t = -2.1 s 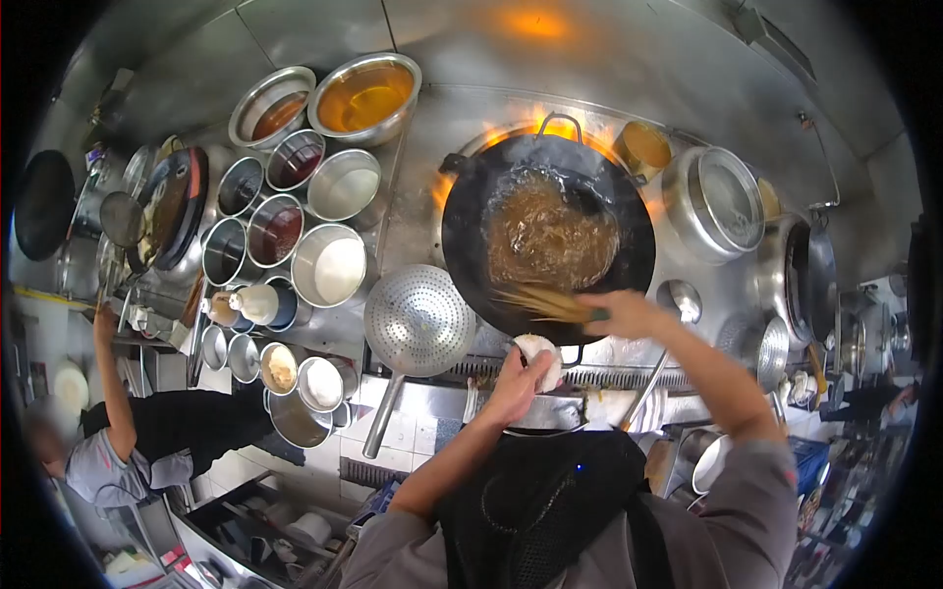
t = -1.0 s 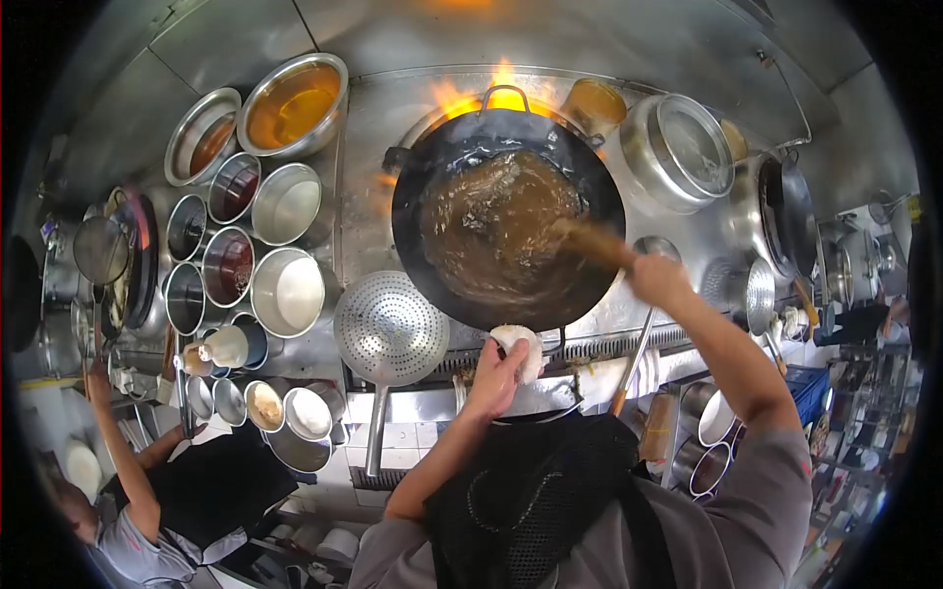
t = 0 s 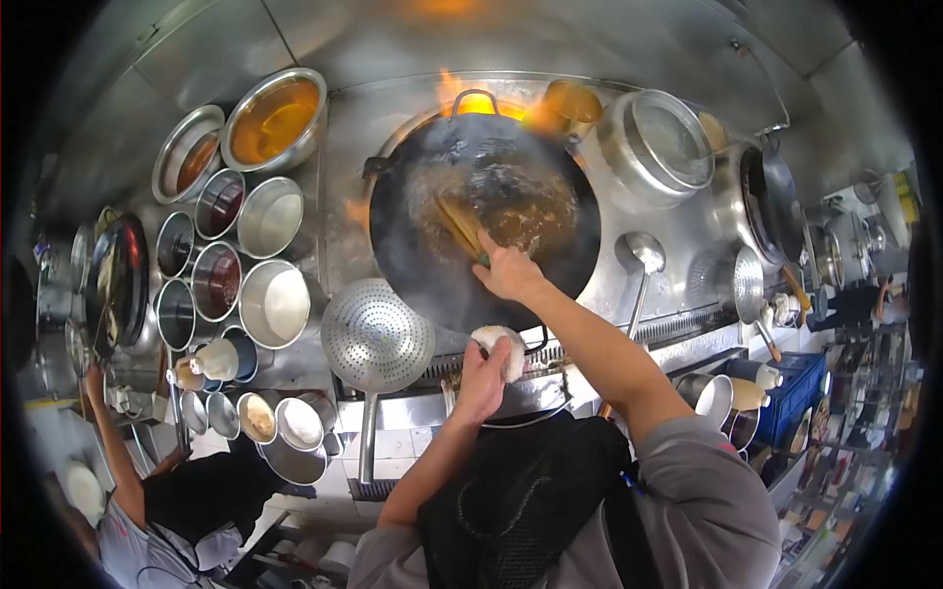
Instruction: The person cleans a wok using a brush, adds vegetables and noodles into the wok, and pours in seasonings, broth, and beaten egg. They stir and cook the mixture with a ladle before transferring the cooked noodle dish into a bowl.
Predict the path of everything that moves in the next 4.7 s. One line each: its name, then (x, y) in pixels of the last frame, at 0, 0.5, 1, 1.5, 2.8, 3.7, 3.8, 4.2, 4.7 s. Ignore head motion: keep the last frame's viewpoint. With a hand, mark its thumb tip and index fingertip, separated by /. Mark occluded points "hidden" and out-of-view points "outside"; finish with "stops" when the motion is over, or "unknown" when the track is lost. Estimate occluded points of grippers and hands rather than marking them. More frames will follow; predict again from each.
large black wok: (485, 222) (485, 224) (484, 222) (490, 222) (554, 197) (492, 217) stops
bamboo wok brush: (464, 231) (487, 224) (448, 209) (625, 206) (561, 319) (603, 323) stops
white cloth: (500, 350) (499, 350) (499, 349) (502, 349) (545, 359) (432, 391) (431, 410) stops
long steel ladle with wooden grip: (637, 311) (637, 311) (637, 311) (637, 311) (637, 311) (656, 321) (674, 311) (685, 203) (733, 246)
left hand: (503, 342)/(504, 332) (506, 339)/(504, 331) (507, 341)/(508, 333) (519, 336)/(511, 327) (566, 358)/(537, 339) (438, 385)/(428, 369) (438, 414)/(426, 392) (426, 399)/(385, 387) (576, 205)/(560, 197)
right hand: (478, 271)/(486, 232) (512, 260)/(517, 236) (465, 248)/(468, 217) (640, 258)/(652, 225) (608, 359)/(623, 314) (651, 325)/(665, 309) (669, 312)/(682, 299) (683, 188)/(682, 193) (737, 230)/(723, 228)

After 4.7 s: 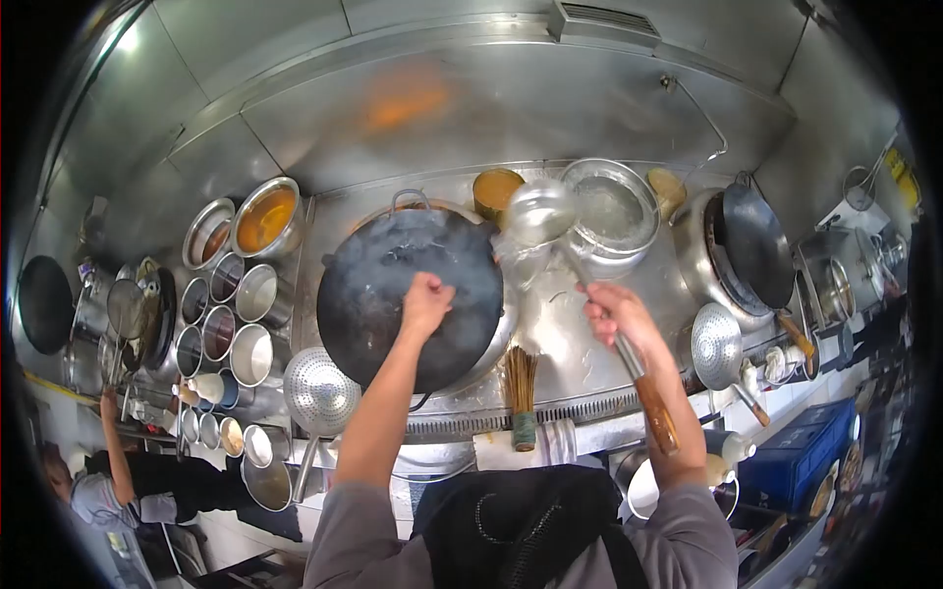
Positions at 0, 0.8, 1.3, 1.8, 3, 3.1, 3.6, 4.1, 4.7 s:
large black wok: (410, 300) (410, 300) (410, 300) (410, 300) (410, 300) (410, 300) (401, 304) (391, 307) (391, 308)
bamboo wok brush: (522, 398) (522, 398) (522, 398) (522, 398) (550, 411) (533, 379) (374, 338) (400, 343) (443, 356)
white cloth: (351, 454) (351, 454) (351, 454) (351, 454) (355, 413) (371, 406) (390, 403) (383, 406) (376, 405)
long steel ladle with wooden grip: (597, 306) (617, 282) (613, 268) (593, 359) (590, 373) stops
left hand: (450, 288)/(439, 282) (561, 252)/(553, 243) (610, 250)/(606, 225) (334, 464)/(311, 456) (337, 400)/(366, 399) (359, 396)/(382, 396) (399, 396)/(394, 389) (395, 405)/(392, 398) (389, 400)/(389, 393)
right hand: (593, 288)/(582, 289) (615, 275)/(610, 276) (610, 301)/(617, 285) (587, 383)/(598, 363) (536, 453)/(556, 422) (517, 424)/(542, 395) (375, 361)/(376, 332) (407, 374)/(404, 335) (457, 376)/(447, 348)

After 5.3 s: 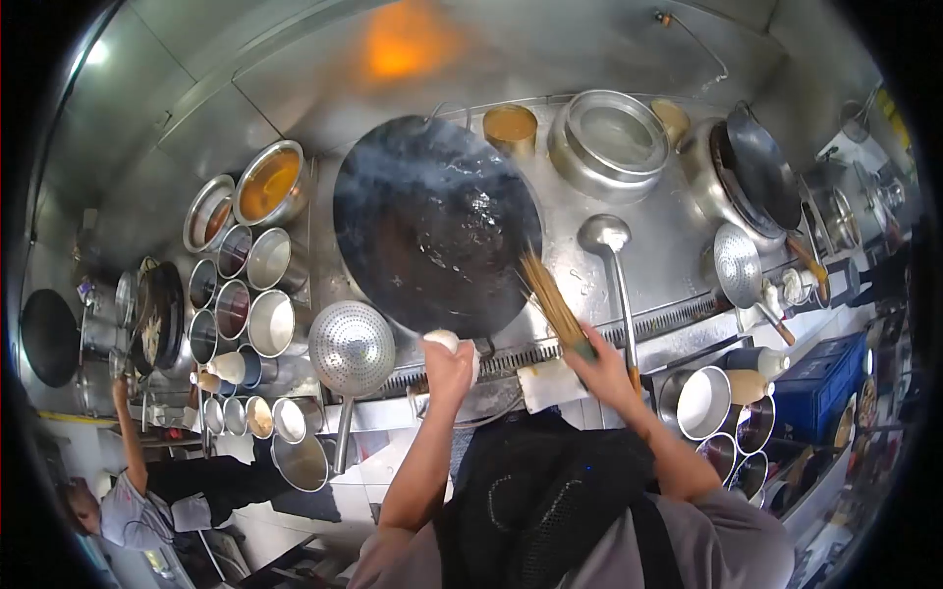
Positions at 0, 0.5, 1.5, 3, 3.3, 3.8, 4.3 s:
large black wok: (438, 227) (515, 222) (426, 236) stops
bamboo wok brush: (557, 306) (535, 283) (597, 323) (489, 178) (389, 291) (526, 198) (553, 345)
white cloth: (451, 352) (460, 348) (431, 357) (424, 344) (432, 343) (430, 346) (394, 413)
left hand: (462, 343)/(439, 332) (473, 364)/(452, 336) (440, 350)/(427, 337) (425, 329)/(414, 332) (434, 326)/(423, 330) (421, 329)/(420, 333) (395, 420)/(379, 408)
right hand: (567, 358)/(582, 323) (537, 289)/(537, 257) (596, 378)/(618, 337) (510, 211)/(505, 179) (405, 311)/(402, 278) (547, 228)/(545, 191) (584, 345)/(601, 320)

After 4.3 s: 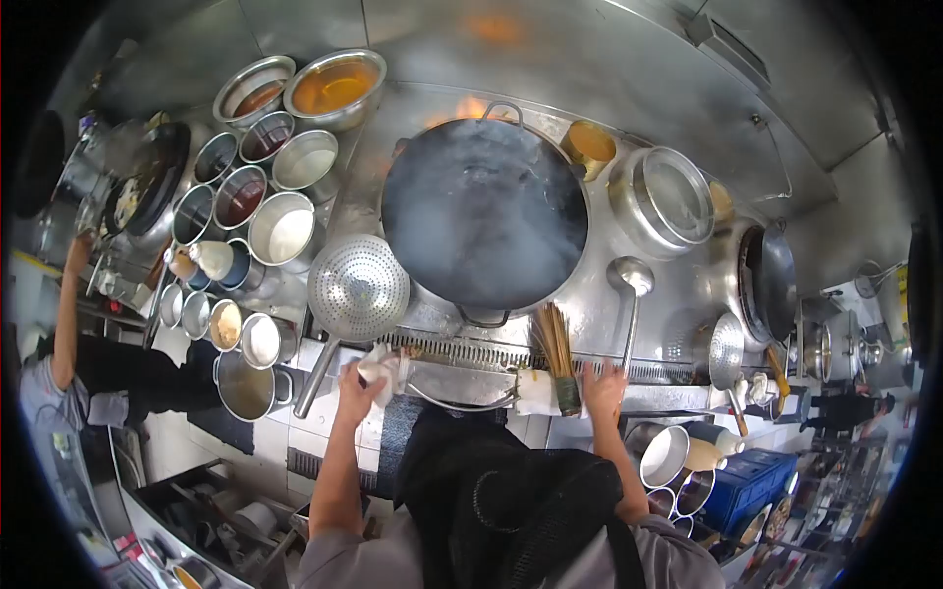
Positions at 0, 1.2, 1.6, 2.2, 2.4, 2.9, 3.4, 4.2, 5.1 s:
long steel ladle with wooden grip: (631, 333) (330, 122) (302, 117) (366, 116) (495, 223) (519, 319) (522, 306) (526, 288) (541, 277)
handful of chopped red onion: hidden hidden hidden hidden hidden hidden outside (252, 544) hidden
left hand: (382, 380)/(367, 361) (293, 432)/(297, 435) (302, 440)/(308, 443) (305, 445)/(307, 447) (343, 471)/(342, 472) (295, 543)/(290, 543) outside (235, 542)/(247, 539) outside
right hand: (588, 369)/(611, 352) (326, 169)/(348, 140) (301, 143)/(308, 142) (387, 153)/(386, 149) (521, 299)/(522, 262) (493, 392)/(499, 363) (355, 448)/(347, 424) (531, 352)/(530, 324) (565, 339)/(563, 315)

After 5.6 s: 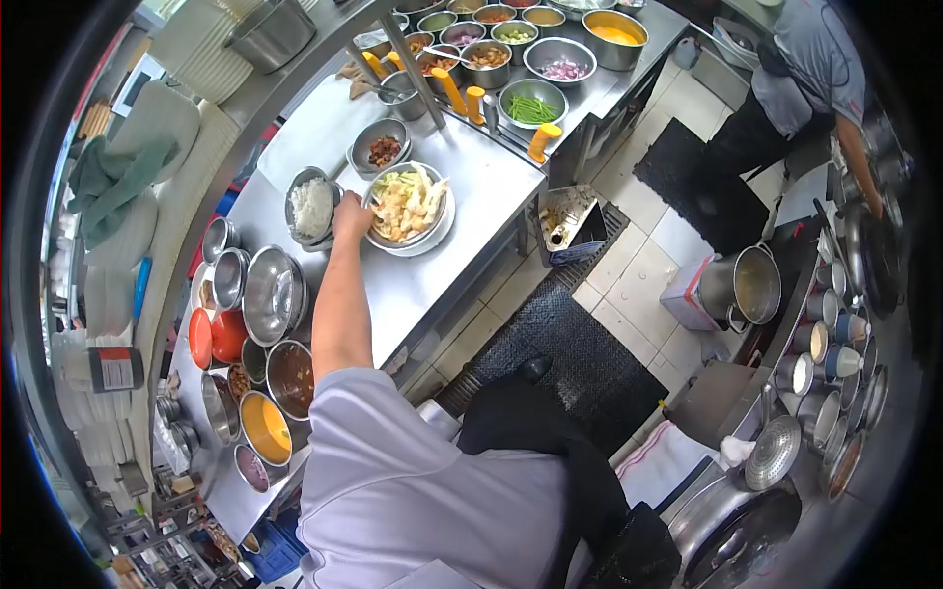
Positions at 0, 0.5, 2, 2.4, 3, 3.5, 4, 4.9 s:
long steel ladle with wooden grip: (717, 576) (719, 574) outside outside outside (741, 583) (851, 459) (847, 502)
steel ingredient bowl: (405, 205) (395, 203) (762, 543) (763, 540) (750, 576) (802, 431) (416, 320) hidden
mixed chopped vegetables: (405, 205) (395, 203) (761, 536) (762, 531) (730, 559) (738, 548) stops
left hand: (366, 206)/(356, 202) (357, 204)/(349, 201) (762, 540)/(769, 537) (756, 547)/(765, 542) (757, 569)/(757, 575) (794, 451)/(801, 427) (474, 332)/(459, 336) (710, 360)/(706, 358)
right hand: (689, 550)/(695, 549) (688, 559)/(691, 556) outside outside outside outside (842, 466)/(842, 465) (829, 520)/(828, 518)

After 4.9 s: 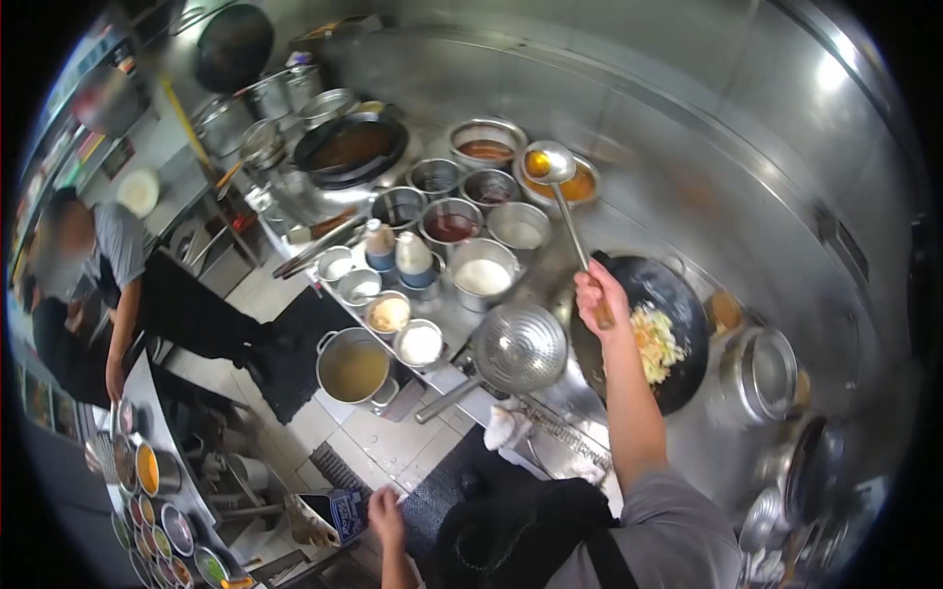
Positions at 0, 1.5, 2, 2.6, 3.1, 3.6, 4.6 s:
large black wok: (641, 336) (639, 340) (646, 363) (633, 371) (642, 335) stops
white cloth: (505, 427) (615, 414) (620, 455) (586, 478) (614, 413) (615, 416) (609, 410)
long steel ladle with wooden grip: (572, 233) (710, 419) (694, 453) (684, 436) (703, 457) (785, 431) (727, 417)
mixed chopped vegetables: (651, 343) (647, 354) (679, 375) (675, 339) (649, 348) (655, 350) (647, 351)
left hand: (387, 492)/(390, 490) (627, 410)/(626, 402) (626, 449)/(623, 447) (598, 472)/(597, 461) (622, 410)/(620, 405) (624, 407)/(618, 402) (618, 408)/(613, 400)
right hand: (596, 263)/(593, 265) (700, 490)/(714, 466) (704, 507)/(707, 484) (687, 505)/(700, 480) (687, 536)/(696, 520) (771, 454)/(772, 452) (722, 468)/(724, 448)

